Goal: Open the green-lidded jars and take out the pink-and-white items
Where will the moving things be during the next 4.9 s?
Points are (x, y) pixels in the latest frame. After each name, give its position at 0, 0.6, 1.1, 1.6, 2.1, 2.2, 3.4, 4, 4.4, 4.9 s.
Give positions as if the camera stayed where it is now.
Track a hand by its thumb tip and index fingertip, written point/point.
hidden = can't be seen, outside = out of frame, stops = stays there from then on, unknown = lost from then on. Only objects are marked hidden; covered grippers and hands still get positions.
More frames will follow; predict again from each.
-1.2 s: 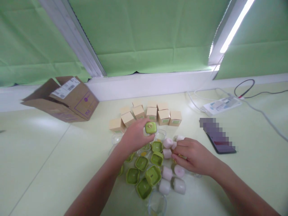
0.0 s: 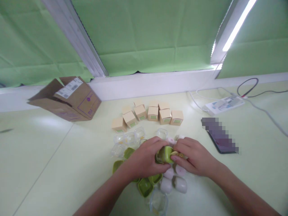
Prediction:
green square jar lid: (167, 154) (167, 152) (170, 149) (182, 140) (183, 137) (183, 137) (180, 142) (177, 159) (177, 160) (169, 150)
pink-and-white rounded item: hidden hidden hidden (178, 146) (180, 143) (180, 143) (177, 148) (175, 168) (176, 169) (169, 157)
clear plastic jar: (159, 157) (157, 156) (158, 154) (159, 149) (155, 145) (155, 144) (156, 145) hidden hidden hidden
yellow rubber band: (175, 154) (175, 151) (179, 146) hidden hidden hidden hidden hidden hidden hidden
left hand: (169, 167)/(173, 147) (167, 164)/(170, 146) (166, 163)/(168, 146) (161, 159)/(164, 143) (156, 152)/(159, 140) (155, 150)/(158, 139) (159, 155)/(160, 136) (163, 163)/(177, 155) (165, 166)/(176, 161) (164, 165)/(170, 147)
right hand: (173, 156)/(176, 157) (175, 154)/(172, 156) (178, 147)/(175, 151) (183, 134)/(184, 143) (184, 133)/(184, 141) (184, 133)/(184, 141) (180, 136)/(181, 145) (171, 149)/(169, 158) (171, 148)/(167, 158) (172, 145)/(170, 154)

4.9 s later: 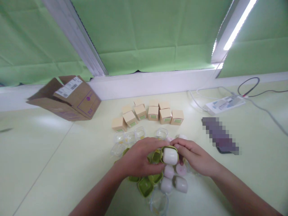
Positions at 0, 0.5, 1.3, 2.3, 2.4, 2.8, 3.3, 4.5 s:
green square jar lid: (170, 150) (163, 151) (163, 151) (164, 152) (165, 152) (164, 150) (161, 145) (156, 141)
pink-and-white rounded item: (170, 157) (170, 150) (170, 154) (172, 154) (173, 153) (174, 151) (182, 141) (184, 138)
left hand: (164, 165)/(171, 147) (163, 161)/(169, 144) (164, 156)/(170, 147) (165, 161)/(171, 147) (165, 165)/(172, 144) (167, 162)/(170, 143) (160, 155)/(161, 138) (155, 149)/(155, 135)
right hand: (173, 145)/(171, 154) (170, 161)/(167, 144) (170, 163)/(164, 146) (170, 160)/(168, 149) (171, 159)/(168, 147) (172, 158)/(171, 145) (181, 146)/(180, 134) (182, 141)/(180, 135)

